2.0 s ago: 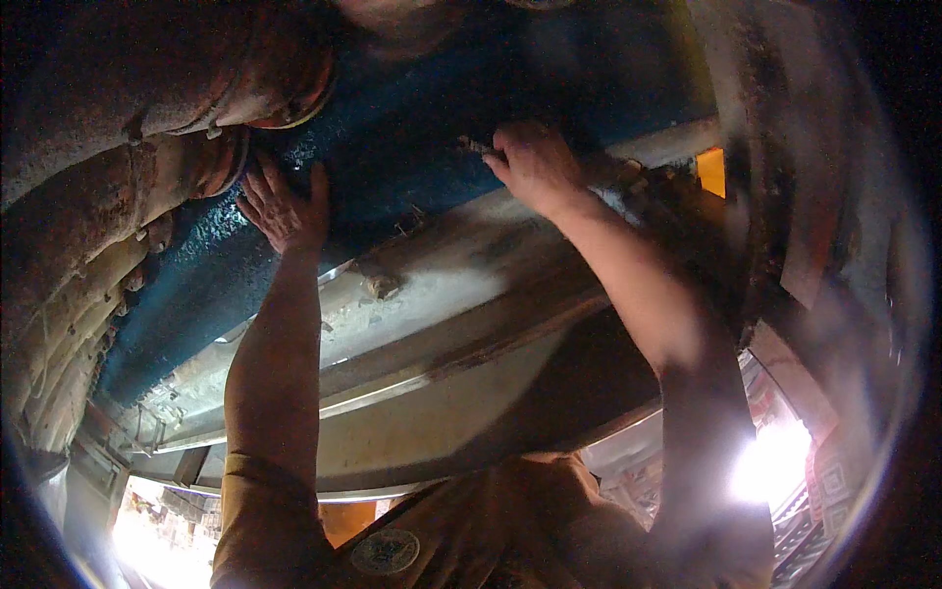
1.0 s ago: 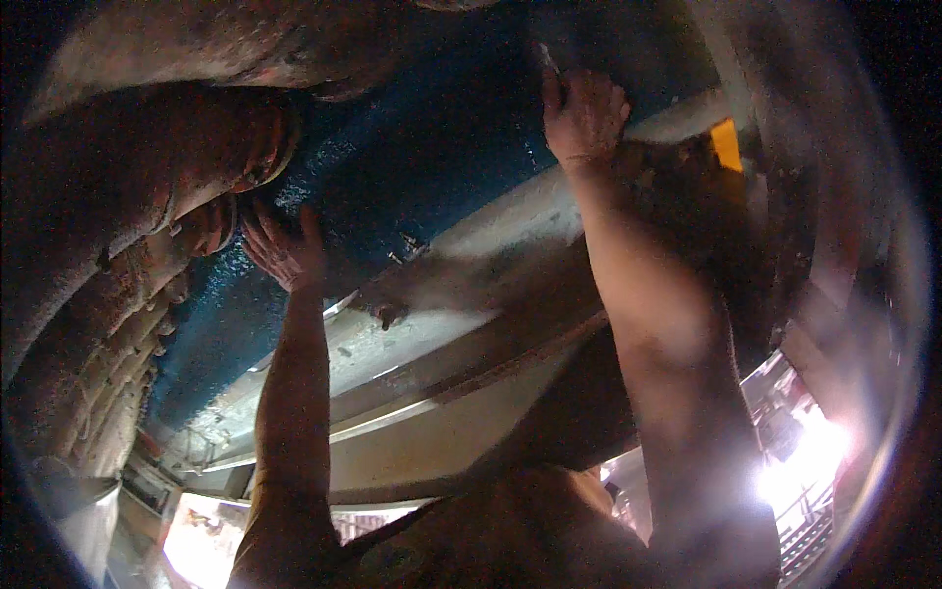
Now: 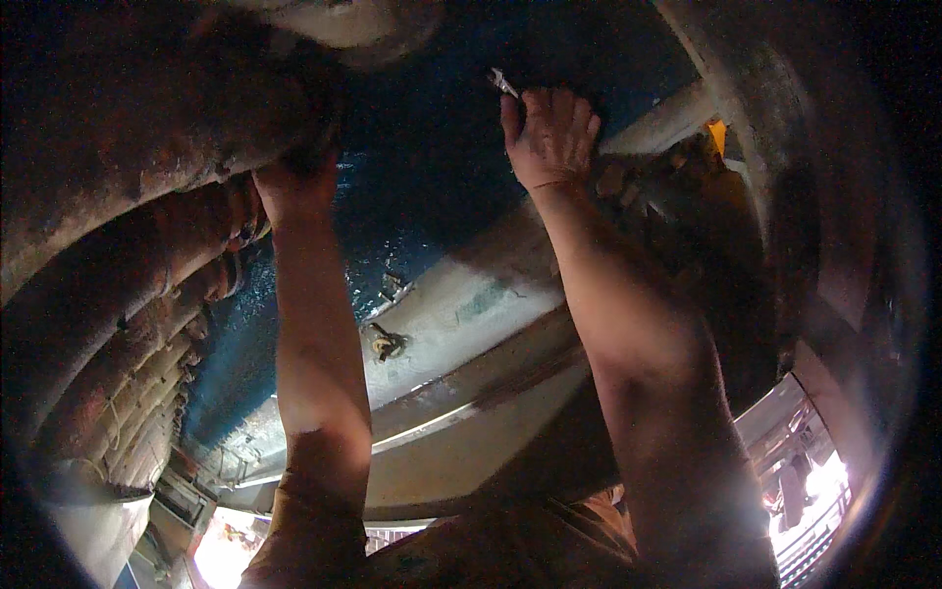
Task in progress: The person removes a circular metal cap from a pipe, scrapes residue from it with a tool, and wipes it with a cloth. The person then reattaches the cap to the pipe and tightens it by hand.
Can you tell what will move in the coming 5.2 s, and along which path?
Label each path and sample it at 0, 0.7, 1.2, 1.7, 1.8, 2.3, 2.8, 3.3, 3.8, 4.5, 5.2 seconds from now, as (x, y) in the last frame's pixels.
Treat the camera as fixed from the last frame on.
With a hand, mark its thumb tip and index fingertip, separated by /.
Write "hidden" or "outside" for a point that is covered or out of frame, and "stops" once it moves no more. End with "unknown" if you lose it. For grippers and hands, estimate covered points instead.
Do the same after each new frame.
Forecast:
small silver wrench: (505, 85) (504, 90) (521, 79) (529, 80) (526, 81) (532, 84) (524, 81) (350, 143) (343, 137) (355, 133) (365, 126)
left hand: (247, 120)/(279, 86) (329, 163)/(325, 127) (328, 231)/(258, 233) (275, 323)/(303, 319) (288, 334)/(307, 334) (290, 285)/(258, 303) (277, 275)/(253, 305) (280, 274)/(255, 304) unknown
right hand: (513, 101)/(531, 98) (509, 108)/(532, 103) (521, 95)/(543, 91) (523, 90)/(547, 88) (521, 93)/(545, 89) (528, 99)/(548, 101) (521, 99)/(532, 96) (343, 159)/(353, 156) (336, 155)/(342, 155) (345, 153)/(365, 158) (364, 142)/(380, 161)

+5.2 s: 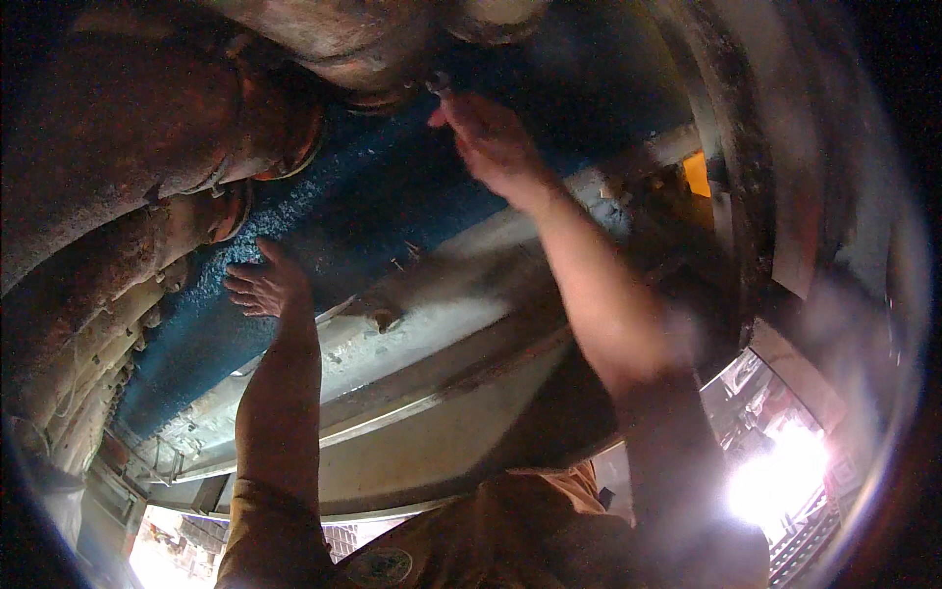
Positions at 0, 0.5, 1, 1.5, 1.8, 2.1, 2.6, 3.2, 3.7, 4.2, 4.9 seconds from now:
small silver wrench: (443, 90) (402, 102) (420, 82) (414, 101) (416, 96) (424, 83) (412, 101) (443, 89) (426, 89) (421, 100) (447, 80)
right hand: (445, 102)/(439, 127) (399, 102)/(381, 122) (424, 86)/(436, 107) (398, 121)/(402, 113) (416, 101)/(417, 100) (436, 84)/(438, 98) (399, 124)/(402, 112) (444, 100)/(431, 109) (429, 95)/(424, 110) (423, 122)/(414, 121) (446, 96)/(439, 105)

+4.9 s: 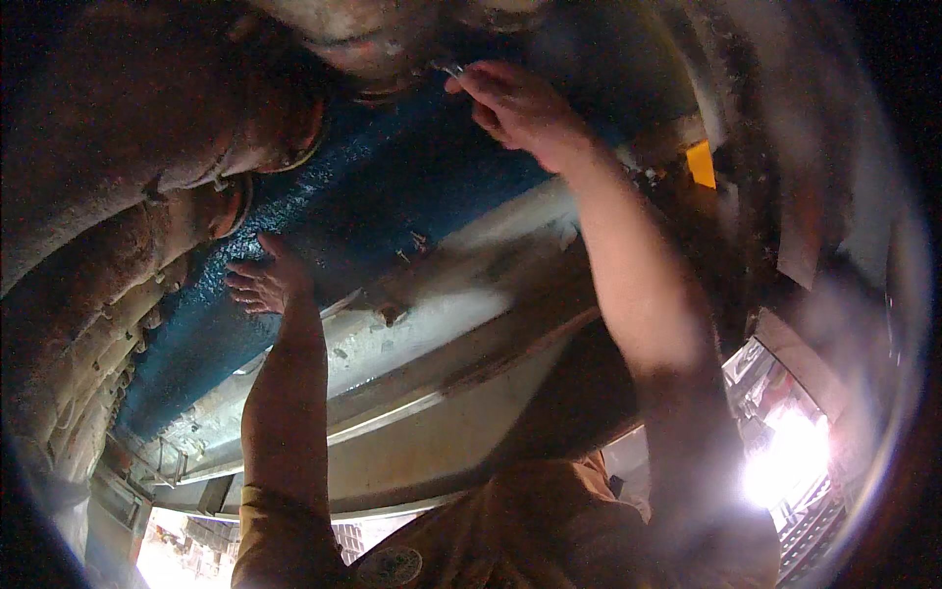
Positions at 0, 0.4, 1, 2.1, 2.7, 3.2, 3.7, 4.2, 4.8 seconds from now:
small silver wrench: (452, 69) (419, 90) (425, 82) (419, 87) (421, 90) (432, 68) (413, 89) (434, 85) (414, 87)
right hand: (451, 85)/(443, 95) (410, 101)/(401, 111) (427, 94)/(413, 108) (416, 98)/(405, 111) (429, 97)/(412, 112) (433, 59)/(446, 77) (408, 100)/(396, 114) (441, 99)/(430, 118) (415, 100)/(399, 110)

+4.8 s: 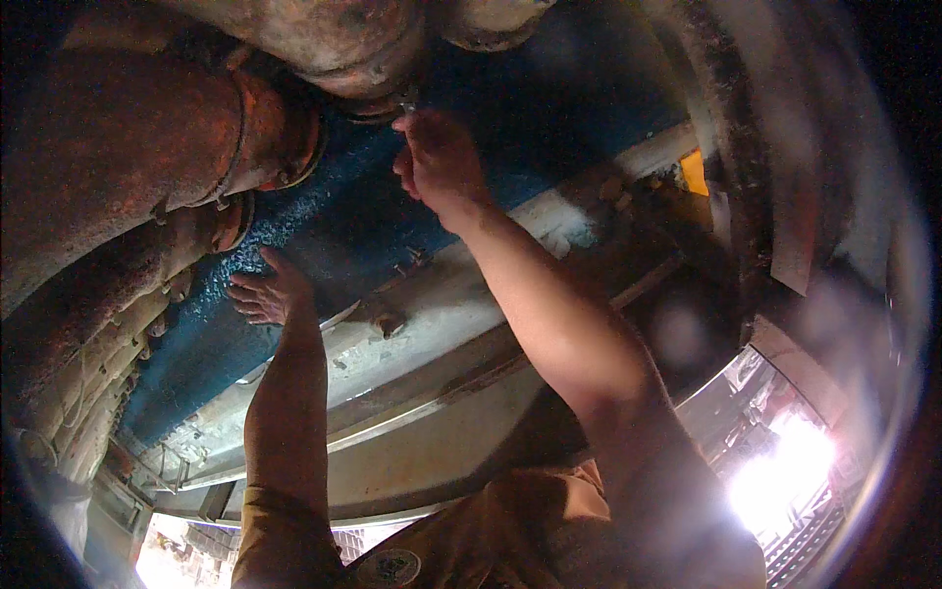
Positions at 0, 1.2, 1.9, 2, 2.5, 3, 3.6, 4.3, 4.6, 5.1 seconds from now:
small silver wrench: (409, 106) (414, 101) (453, 129) (471, 164) (538, 199) (491, 194) (416, 103) (423, 88) (412, 107) (416, 87)
right hand: (410, 118)/(395, 128) (405, 111)/(396, 114) (456, 140)/(447, 154) (472, 177)/(467, 187) (547, 220)/(548, 209) (498, 208)/(501, 204) (415, 124)/(415, 130) (428, 97)/(433, 104) (410, 123)/(403, 129) (424, 76)/(457, 82)

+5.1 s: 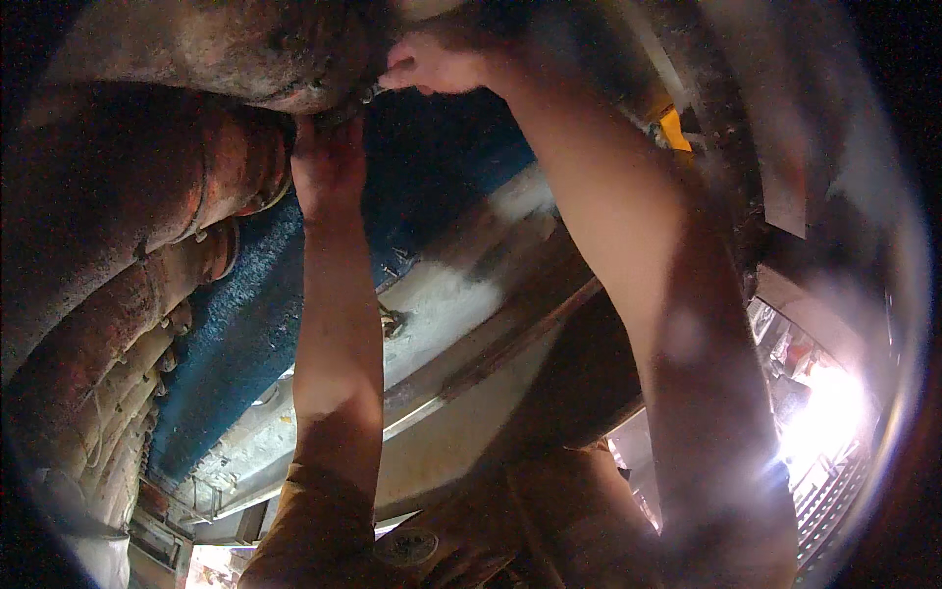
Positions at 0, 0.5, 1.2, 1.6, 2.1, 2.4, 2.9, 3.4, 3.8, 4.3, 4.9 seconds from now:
small silver wrench: (374, 90) (368, 116) (375, 112) (377, 90) (370, 118) (386, 89) (372, 116) (386, 83) (369, 124) (393, 86) (384, 83)
left hand: (302, 106)/(313, 86) (327, 116)/(337, 105) (301, 116)/(320, 91) (309, 103)/(319, 84) (333, 114)/(336, 100) (304, 110)/(318, 87) (303, 110)/(314, 90) (321, 109)/(315, 89) (302, 113)/(312, 94) stops
right hand: (379, 79)/(414, 78) (372, 138)/(373, 130) (381, 125)/(380, 128) (388, 83)/(398, 81) (374, 140)/(376, 125) (399, 89)/(408, 83) (379, 145)/(379, 140) (402, 86)/(401, 77) (372, 157)/(370, 154) (411, 92)/(414, 96) (395, 63)/(404, 59)

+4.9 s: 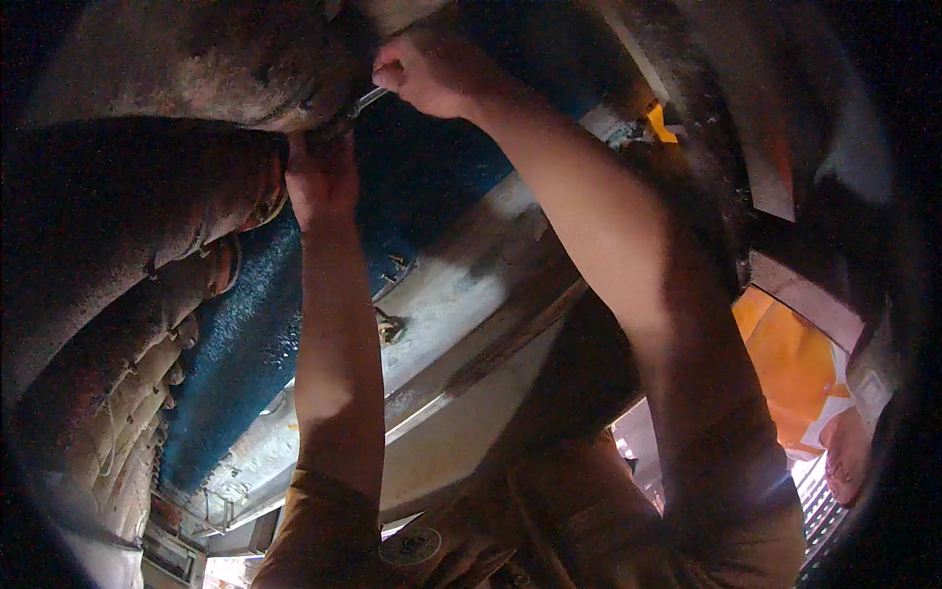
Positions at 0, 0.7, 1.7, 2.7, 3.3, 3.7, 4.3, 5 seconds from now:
small silver wrench: (371, 97) (369, 127) hidden (361, 137) (374, 134) (376, 127) (370, 133) (384, 120)
left hand: (291, 129)/(303, 107) (290, 130)/(303, 106) (343, 138)/(329, 130) (290, 139)/(305, 117) (324, 132)/(317, 114) (341, 131)/(319, 111) (289, 132)/(302, 110) (293, 130)/(308, 108)
right hand: (380, 78)/(389, 72) (382, 153)/(381, 156) (371, 156)/(363, 150) (370, 162)/(365, 168) (401, 141)/(402, 147) (386, 149)/(398, 132) (385, 154)/(388, 159) (405, 116)/(415, 126)

